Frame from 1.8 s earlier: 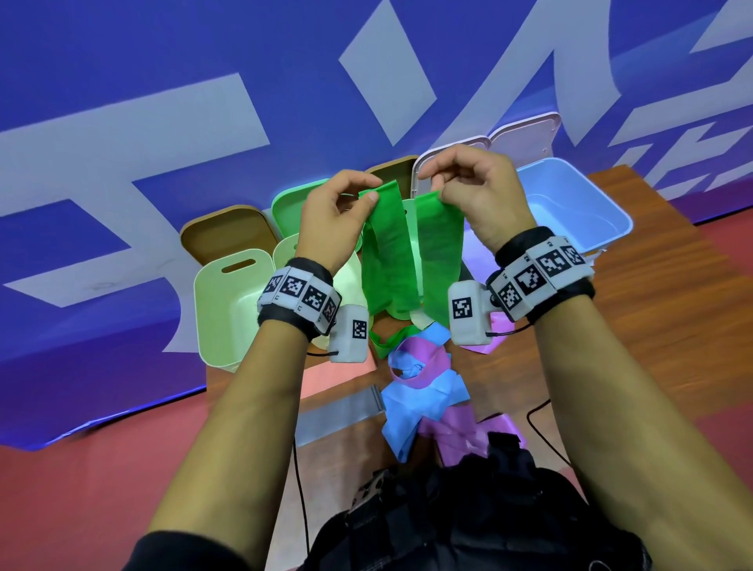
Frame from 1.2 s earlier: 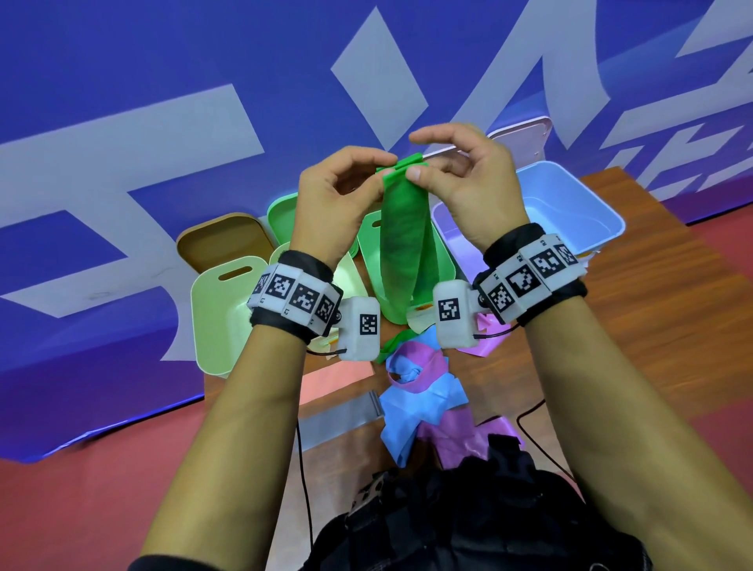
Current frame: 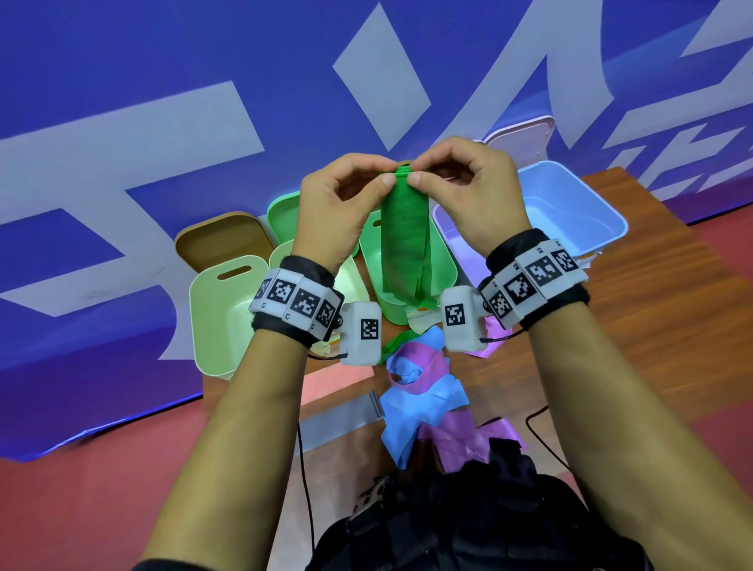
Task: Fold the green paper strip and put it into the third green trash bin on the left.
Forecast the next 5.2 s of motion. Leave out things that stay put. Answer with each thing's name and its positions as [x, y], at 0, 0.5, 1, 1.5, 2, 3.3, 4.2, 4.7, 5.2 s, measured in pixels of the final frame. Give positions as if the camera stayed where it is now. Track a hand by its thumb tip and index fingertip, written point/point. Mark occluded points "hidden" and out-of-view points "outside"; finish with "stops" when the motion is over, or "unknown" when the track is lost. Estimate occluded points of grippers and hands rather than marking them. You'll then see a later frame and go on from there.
green paper strip bunch: [405, 238] [399, 241] [400, 236] [392, 231] [390, 234] [364, 310] [391, 280] [384, 288] [378, 289]
left hand: [388, 183]/[391, 171] [383, 181]/[381, 165] [424, 239]/[403, 197] [417, 238]/[395, 197] [417, 243]/[395, 205] [349, 329]/[361, 321] [368, 350]/[381, 343] [368, 358]/[375, 343] [378, 346]/[380, 351]
right hand: [412, 177]/[414, 171] [406, 179]/[411, 174] [399, 181]/[400, 166] [394, 178]/[392, 164] [394, 171]/[392, 163] [364, 259]/[356, 247] [385, 250]/[375, 239] [372, 264]/[363, 254] [369, 265]/[357, 255]

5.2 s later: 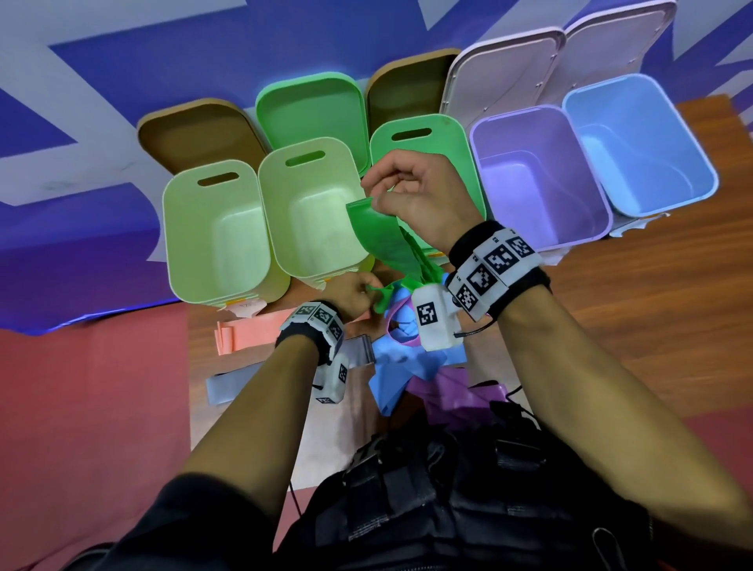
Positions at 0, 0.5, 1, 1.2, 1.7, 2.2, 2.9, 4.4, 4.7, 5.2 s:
green paper strip bunch: [386, 238] [380, 248] [387, 240] [387, 253] [390, 232] [361, 217] [360, 218] [306, 249] [272, 280] [265, 326]
left hand: [377, 292]/[379, 297] [376, 277]/[376, 271] [356, 231]/[361, 203] [354, 205]/[375, 172] [365, 150]/[369, 117] [351, 144]/[346, 106] [331, 138]/[328, 108] [344, 275]/[326, 215] [306, 302]/[293, 264] [271, 350]/[263, 327]
right hand: [378, 204]/[364, 188] [375, 200]/[357, 181] [377, 175]/[354, 158] [381, 163]/[358, 145] [385, 150]/[366, 123] [369, 133]/[377, 91] [360, 131]/[357, 108] [277, 204]/[296, 199] [264, 236]/[275, 228] [279, 299]/[287, 301]

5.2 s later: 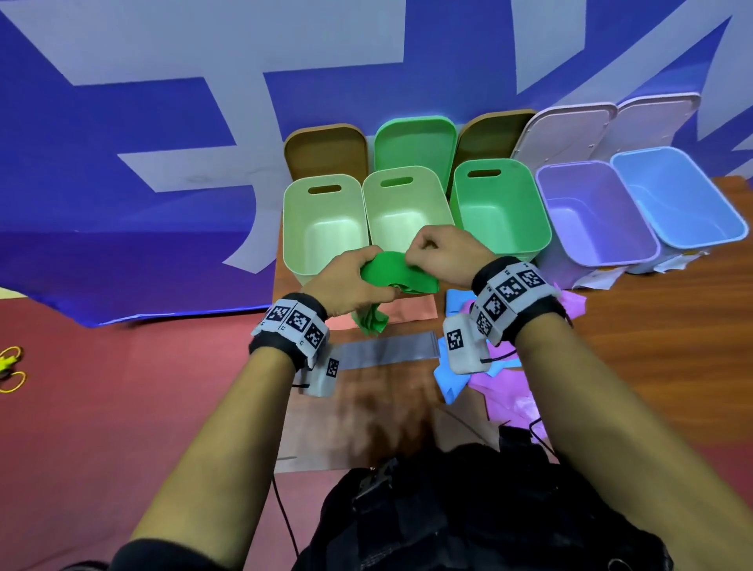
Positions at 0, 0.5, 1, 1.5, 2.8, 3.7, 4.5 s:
green paper strip bunch: [391, 276] [381, 305] [375, 355] [387, 375] [381, 382] [371, 383] [355, 390]
left hand: [396, 293]/[389, 277] [383, 317]/[378, 302] [393, 358]/[364, 362] [374, 372]/[361, 378] [371, 379]/[373, 369] [365, 395]/[355, 383] [345, 383]/[342, 382]
right hand: [405, 255]/[409, 259] [392, 291]/[395, 301] [386, 337]/[393, 338] [418, 359]/[408, 362] [398, 385]/[390, 376] [393, 390]/[384, 376] [382, 385]/[369, 372]

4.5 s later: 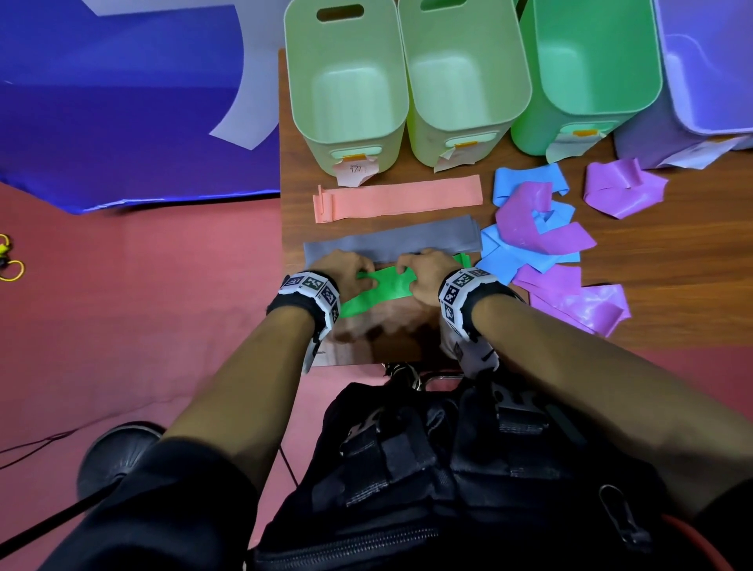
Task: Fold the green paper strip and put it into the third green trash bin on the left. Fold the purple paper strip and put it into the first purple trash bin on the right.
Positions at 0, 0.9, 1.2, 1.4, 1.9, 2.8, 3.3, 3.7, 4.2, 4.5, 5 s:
green paper strip bunch: [386, 286] [365, 285] [365, 286] [365, 286] [362, 286] [387, 283] [337, 283] stops
purple paper strip: [535, 223] [535, 223] [535, 223] [535, 223] [535, 223] [535, 223] [535, 223] [552, 211] [561, 233] [561, 235] [567, 232]
purple paper strip: [622, 188] [622, 188] [622, 188] [622, 188] [622, 188] [622, 188] [622, 188] [622, 188] [611, 182] [609, 183] [649, 183]
left hand: [375, 279]/[370, 277] [343, 288]/[333, 267] [340, 274]/[328, 271] [334, 279]/[326, 270] [325, 283]/[331, 271] [364, 266]/[368, 271] [481, 237]/[477, 228] [528, 194]/[522, 175] [550, 191]/[550, 192] [543, 195]/[549, 194] [543, 188]/[554, 192]
right hand: [417, 282]/[400, 267] [389, 288]/[366, 272] [391, 288]/[366, 269] [396, 285]/[371, 263] [395, 284]/[371, 267] [415, 267]/[401, 259] [519, 240]/[503, 236] [598, 208]/[581, 196] [627, 199]/[631, 173] [627, 197]/[626, 182] [613, 190]/[602, 178]

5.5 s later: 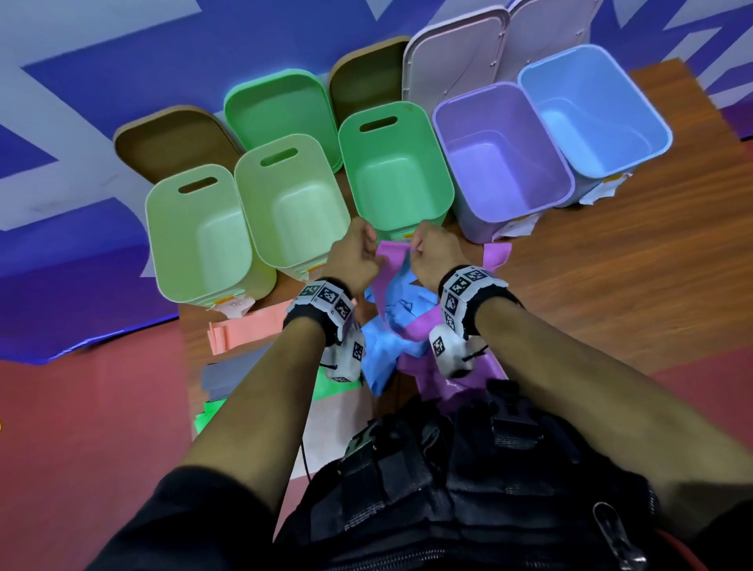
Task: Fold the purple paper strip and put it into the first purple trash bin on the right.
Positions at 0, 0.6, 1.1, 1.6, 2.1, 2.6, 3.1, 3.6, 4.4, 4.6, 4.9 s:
purple paper strip: [388, 273] [386, 255] [374, 215] [390, 223] [403, 223] [397, 227] [391, 230] [402, 233] [401, 274] [408, 288] [402, 287]
purple paper strip: [494, 254] [423, 244] [405, 227] hidden hidden hidden hidden hidden hidden hidden hidden
left hand: [379, 260]/[374, 242] [364, 216]/[369, 214] [358, 175]/[360, 154] [371, 180]/[376, 158] [384, 175]/[397, 161] [378, 167]/[394, 155] [377, 167]/[389, 156] [383, 177]/[398, 167] [392, 266]/[398, 259] [400, 291]/[406, 288] [408, 316]/[414, 312]
right hand: [419, 250]/[416, 247] [413, 199]/[390, 198] [398, 155]/[379, 147] [411, 153]/[396, 143] [425, 164]/[412, 155] [413, 171]/[408, 156] [408, 174]/[409, 161] [412, 171]/[427, 146] [429, 273]/[420, 263] [439, 302]/[430, 296] [451, 332]/[442, 329]

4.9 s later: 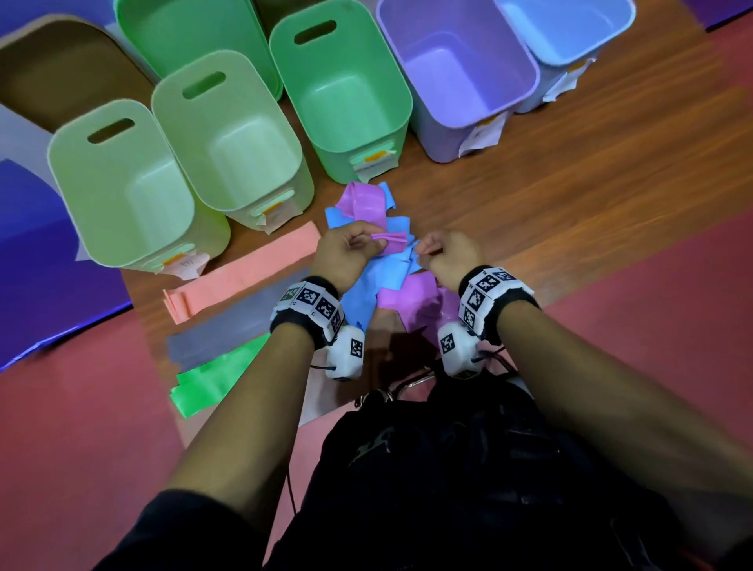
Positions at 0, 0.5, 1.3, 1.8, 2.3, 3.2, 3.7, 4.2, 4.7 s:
purple paper strip: [369, 214] [368, 220] [372, 214] [370, 175] [357, 120] [342, 91] [327, 76] [323, 84] [329, 114]
purple paper strip: [412, 299] [407, 298] [397, 285] [402, 240] hidden hidden hidden hidden hidden
left hand: [381, 246]/[386, 239] [382, 254]/[388, 249] [365, 223]/[369, 220] [356, 148]/[360, 142] [323, 58]/[339, 38] [291, 12]/outside [276, 16]/outside outside [303, 64]/[292, 49]
right hand: [428, 257]/[418, 255] [435, 279]/[416, 276] [403, 243]/[402, 216] [403, 156]/[380, 112] [365, 57]/outside outside outside outside [314, 40]/[324, 26]

